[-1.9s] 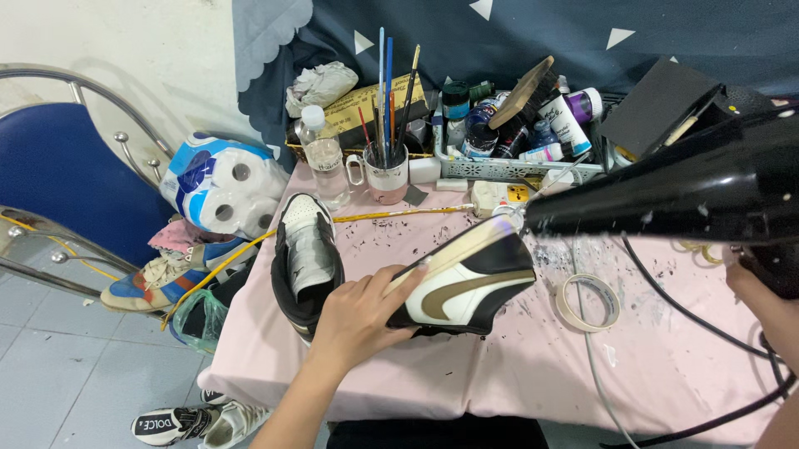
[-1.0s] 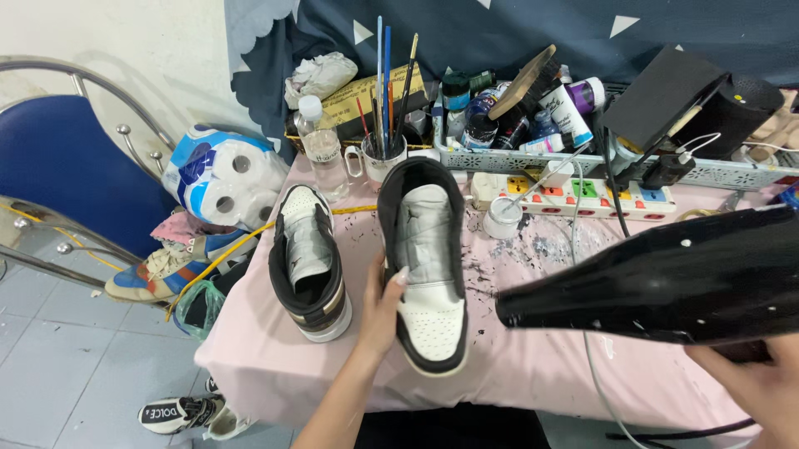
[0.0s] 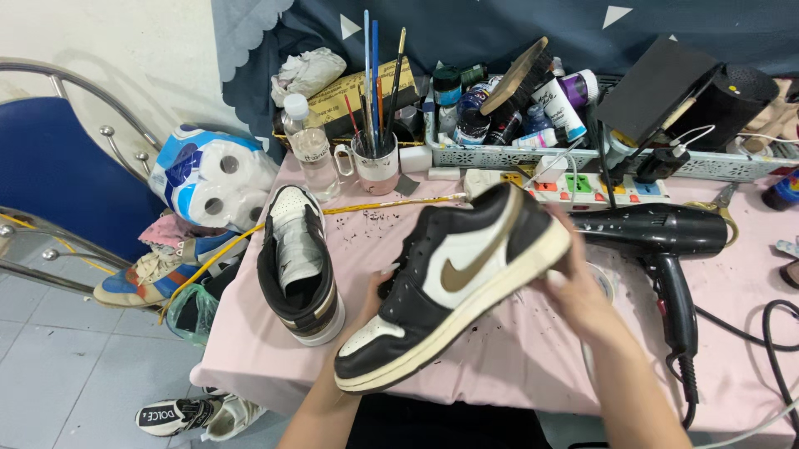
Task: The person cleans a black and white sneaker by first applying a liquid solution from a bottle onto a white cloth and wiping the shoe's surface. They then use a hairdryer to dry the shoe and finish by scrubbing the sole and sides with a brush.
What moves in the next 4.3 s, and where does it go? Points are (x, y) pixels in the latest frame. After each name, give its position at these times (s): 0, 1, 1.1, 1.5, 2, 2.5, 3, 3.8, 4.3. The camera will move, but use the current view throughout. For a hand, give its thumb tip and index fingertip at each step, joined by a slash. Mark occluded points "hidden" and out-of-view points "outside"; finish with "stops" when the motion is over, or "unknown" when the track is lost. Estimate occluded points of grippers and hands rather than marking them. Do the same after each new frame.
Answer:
black and white sneaker with brown swoosh: (449, 287) (462, 245) (461, 244) (470, 238) (469, 269) (434, 284) (445, 279) (443, 289) (443, 286)
left hand: (387, 270)/(419, 274) (393, 270)/(407, 245) (434, 268)/(426, 249) (446, 270)/(413, 242) (392, 251)/(427, 236) (377, 269)/(411, 259) (395, 256)/(405, 242) (486, 188)/(494, 179) (507, 172)/(510, 167)
right hand: (554, 266)/(551, 219) (562, 282)/(538, 244) (566, 281)/(542, 244) (579, 271)/(541, 242) (484, 344)/(556, 296) (519, 294)/(526, 253) (467, 267)/(460, 259) (471, 263)/(475, 238) (483, 260)/(475, 238)

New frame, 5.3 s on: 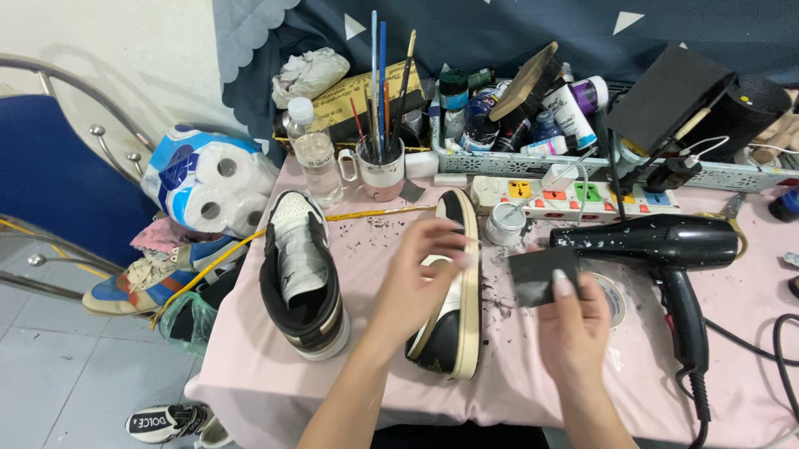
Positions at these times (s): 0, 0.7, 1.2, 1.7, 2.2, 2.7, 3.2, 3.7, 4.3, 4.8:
black and white sneaker with brown swoosh: (449, 293) (444, 282) (453, 276) stops
black and yellow sandpaper piece: (544, 276) (517, 293) (496, 306) (480, 329) (477, 357) (471, 358) (473, 332) (482, 331) (474, 343) (467, 367)
left hand: (459, 267)/(449, 234) (419, 301)/(398, 291) (442, 291)/(423, 288) (431, 291)/(419, 282) (431, 291)/(418, 279) (428, 290)/(419, 276) (441, 315)/(412, 289) (445, 303)/(435, 277) (441, 301)/(432, 278) (438, 314)/(428, 283)
right hand: (561, 287)/(562, 280) (517, 324)/(517, 300) (506, 329)/(496, 316) (489, 336)/(487, 329) (490, 346)/(478, 334) (484, 334)/(469, 317) (490, 343)/(481, 333) (493, 354)/(487, 344) (485, 364)/(479, 352) (487, 346)/(463, 339)

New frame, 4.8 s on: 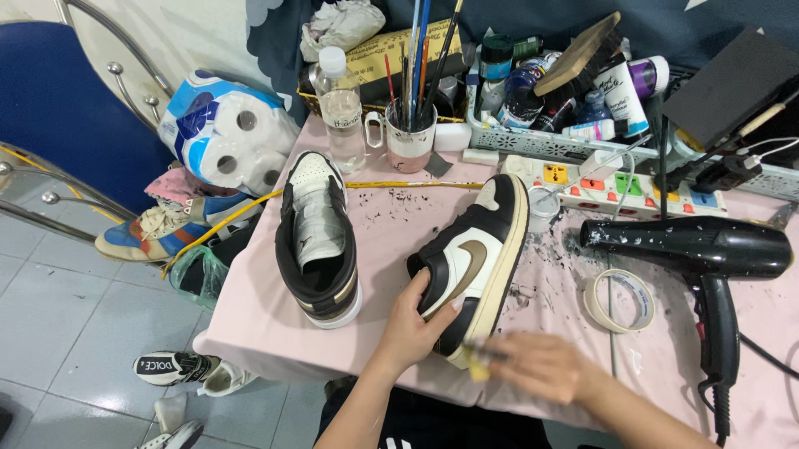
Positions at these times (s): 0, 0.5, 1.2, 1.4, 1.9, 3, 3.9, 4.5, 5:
black and white sneaker with brown swoosh: (472, 267) (470, 273) (472, 274) (470, 277) (466, 283) (461, 309) (456, 311) (456, 308) (473, 294)
black and yellow sandpaper piece: (479, 359) (483, 330) (514, 272) (501, 302) (523, 253) (548, 246) (522, 300) (518, 330) (593, 322)
left hand: (457, 303)/(448, 270) (450, 306)/(446, 276) (454, 311)/(449, 283) (455, 312)/(450, 280) (449, 323)/(443, 288) (416, 345)/(415, 322) (417, 342)/(416, 319) (423, 339)/(425, 300) (476, 330)/(466, 285)
right hand: (503, 340)/(478, 330) (507, 329)/(482, 313) (518, 309)/(498, 285) (517, 299)/(503, 286) (530, 271)/(523, 257) (558, 270)/(555, 262) (532, 313)/(527, 304) (528, 345)/(519, 333) (609, 340)/(614, 324)

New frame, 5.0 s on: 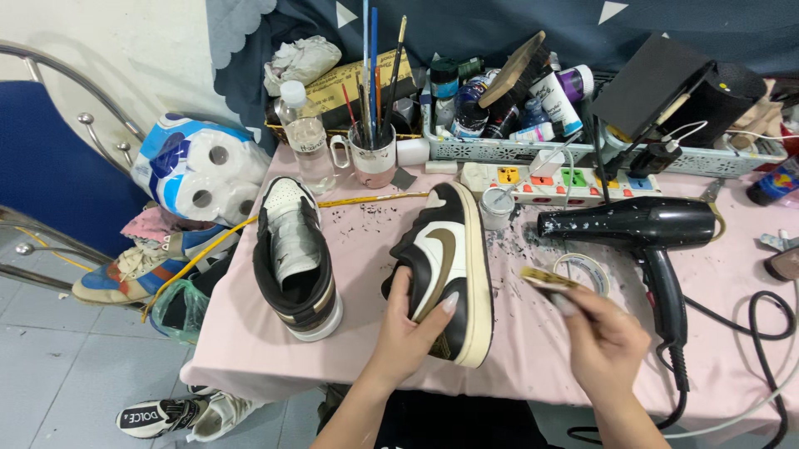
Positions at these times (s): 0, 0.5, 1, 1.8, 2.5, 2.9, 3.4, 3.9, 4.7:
black and white sneaker with brown swoosh: (444, 272) (461, 258) (477, 236) (456, 242) (459, 284) (471, 284) (474, 289) (472, 287) (457, 281)
black and yellow sandpaper piece: (549, 284) (510, 282) (561, 302) (598, 312) (530, 279) (486, 296) (466, 306) (463, 309) (454, 303)
left hand: (449, 302)/(438, 266) (468, 305)/(456, 270) (504, 285)/(473, 255) (451, 266)/(412, 243) (390, 270)/(422, 250) (396, 283)/(416, 262) (398, 292)/(419, 272) (400, 293)/(425, 275) (385, 293)/(408, 271)
right hand: (563, 297)/(566, 283) (524, 307)/(517, 289) (569, 307)/(563, 302) (599, 306)/(601, 317) (530, 278)/(531, 275) (504, 297)/(490, 283) (492, 310)/(473, 295) (493, 317)/(478, 300) (477, 311)/(474, 299)

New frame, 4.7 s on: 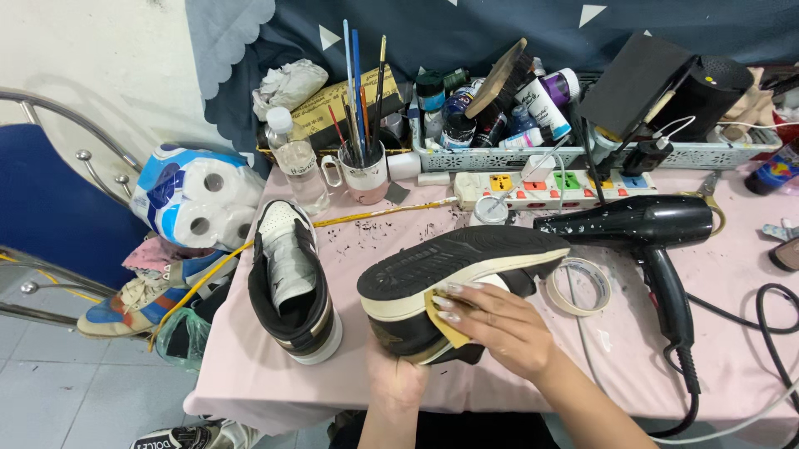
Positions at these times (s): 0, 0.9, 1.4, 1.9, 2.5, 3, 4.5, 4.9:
black and white sneaker with brown swoosh: (452, 292) (440, 288) (436, 288) (426, 290) (428, 290) (428, 287) (434, 287) (439, 253)
black and yellow sandpaper piece: (446, 316) (499, 256) (478, 262) (520, 237) (538, 226) (543, 230) (434, 318) (471, 289)
left hand: (382, 308)/(403, 284) (374, 307)/(398, 285) (370, 310)/(391, 289) (360, 318)/(387, 297) (360, 321)/(389, 299) (365, 321)/(391, 300) (390, 297)/(417, 267) (432, 276)/(450, 260)
right hand: (470, 322)/(464, 311) (505, 270)/(499, 260) (502, 278)/(491, 266) (524, 256)/(520, 245) (539, 259)/(549, 235) (549, 252)/(557, 235) (466, 329)/(451, 308) (501, 319)/(491, 298)

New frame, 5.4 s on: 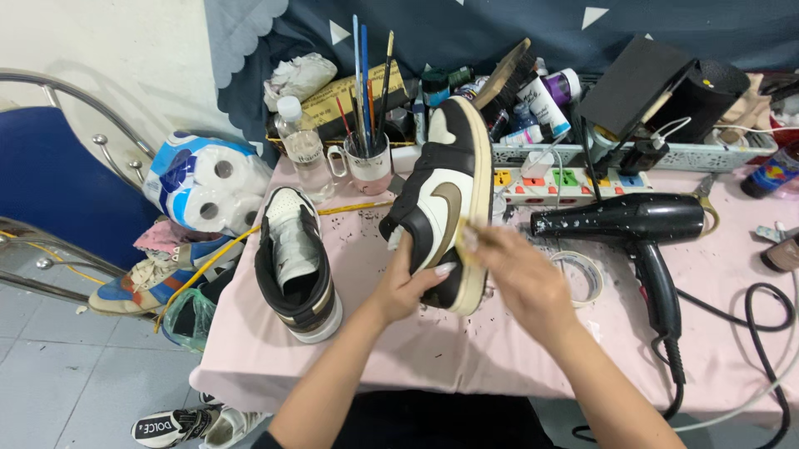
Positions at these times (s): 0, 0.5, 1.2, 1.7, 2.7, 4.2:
black and white sneaker with brown swoosh: (443, 206) (445, 245) (440, 253) (435, 255) (417, 230) (418, 255)
black and yellow sandpaper piece: (467, 239) (522, 212) (581, 215) (466, 176) hidden (389, 205)
left hand: (441, 271)/(430, 217) (416, 311)/(421, 270) (381, 310)/(392, 293) (395, 307)/(390, 288) (401, 271)/(393, 250) (397, 287)/(399, 267)
right hand: (486, 262)/(474, 240) (546, 220)/(529, 213) (597, 218)/(589, 212) (486, 172)/(486, 153) (637, 272)/(643, 267) (635, 268)/(656, 252)

